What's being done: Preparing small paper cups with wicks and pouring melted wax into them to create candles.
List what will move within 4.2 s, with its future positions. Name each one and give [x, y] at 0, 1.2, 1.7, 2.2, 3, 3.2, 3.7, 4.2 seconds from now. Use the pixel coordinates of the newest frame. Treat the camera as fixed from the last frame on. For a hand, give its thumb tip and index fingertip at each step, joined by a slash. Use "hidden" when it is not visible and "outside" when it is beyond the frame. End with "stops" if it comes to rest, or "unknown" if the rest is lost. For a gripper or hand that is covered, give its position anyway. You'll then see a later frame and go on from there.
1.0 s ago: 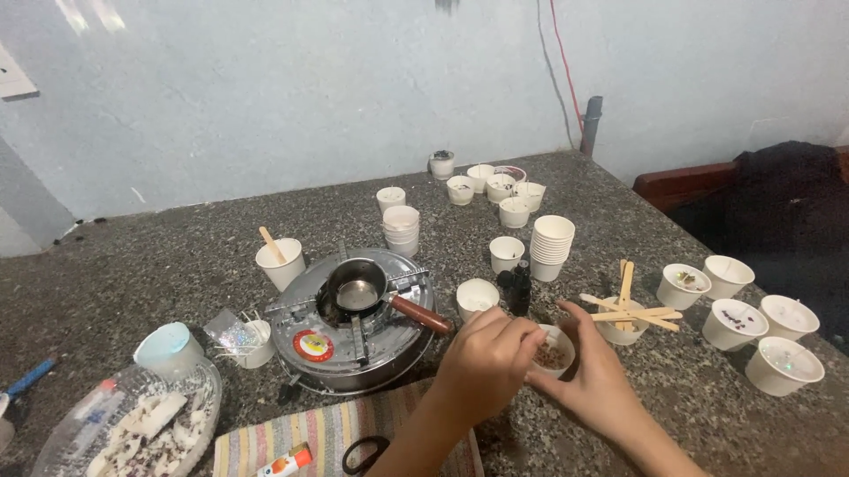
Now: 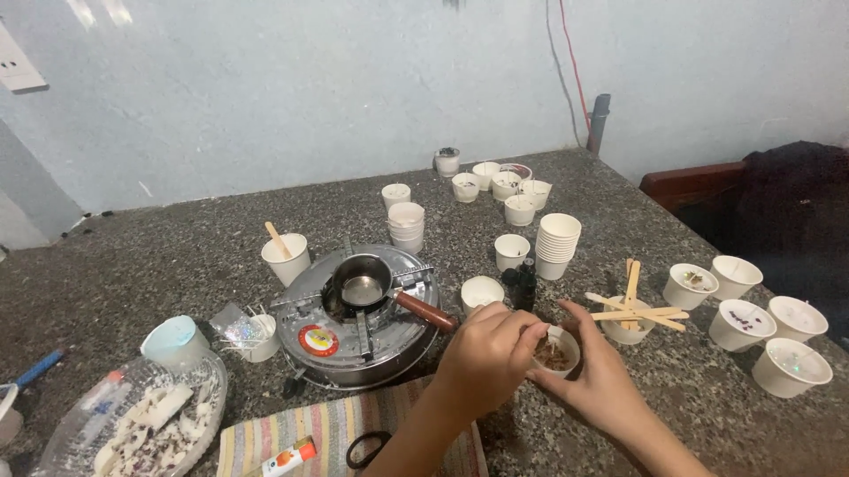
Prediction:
metal spoon: hidden [537, 336] [507, 301] [324, 264] [334, 305] stops
left hand: [538, 328]/[534, 334] [533, 321]/[533, 324] [476, 280]/[497, 293] [284, 238]/[310, 251] [309, 253]/[277, 247] [300, 249]/[271, 243] [229, 255]/[207, 250] [239, 254]/[218, 247]
right hand: [529, 376]/[559, 301] [533, 376]/[560, 296] [532, 382]/[564, 295] [529, 379]/[563, 296] [529, 384]/[563, 291] [531, 382]/[562, 292] [642, 344]/[625, 270] [612, 335]/[598, 268]

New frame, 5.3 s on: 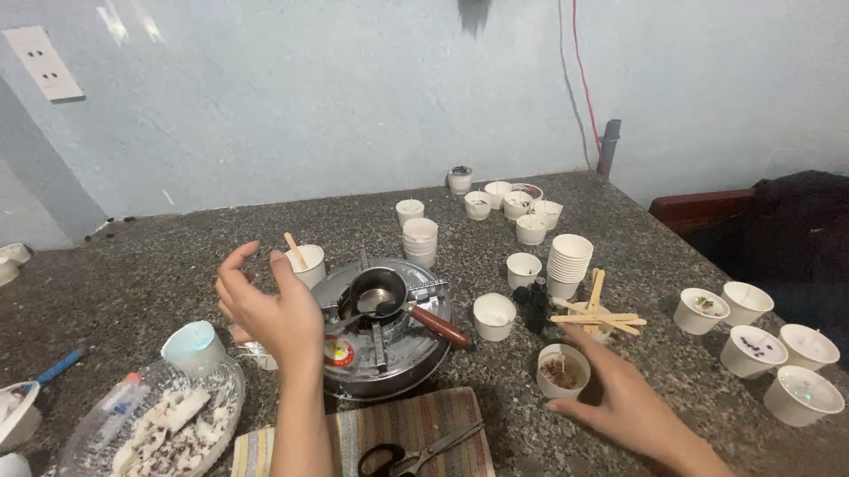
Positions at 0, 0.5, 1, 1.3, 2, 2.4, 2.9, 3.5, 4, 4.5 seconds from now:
paper cup candle with brown bits: [562, 372] [603, 378] [673, 371] [668, 371] [671, 364] [671, 362] [674, 362] [678, 351] stops
left hand: [277, 259]/[261, 250] [271, 261]/[258, 251] [277, 261]/[262, 250] [278, 261]/[263, 251] [276, 261]/[257, 251] [277, 259]/[256, 249] [279, 259]/[255, 251] [277, 260]/[254, 251] [272, 260]/[249, 251] [266, 260]/[238, 253]
right hand: [548, 408]/[559, 324] [588, 406]/[600, 329] [654, 391]/[681, 325] [646, 391]/[679, 316] [654, 371]/[685, 313] [645, 363]/[681, 313] [644, 362]/[692, 316] [661, 357]/[692, 303] [692, 329]/[690, 284] [556, 304]/[534, 294]

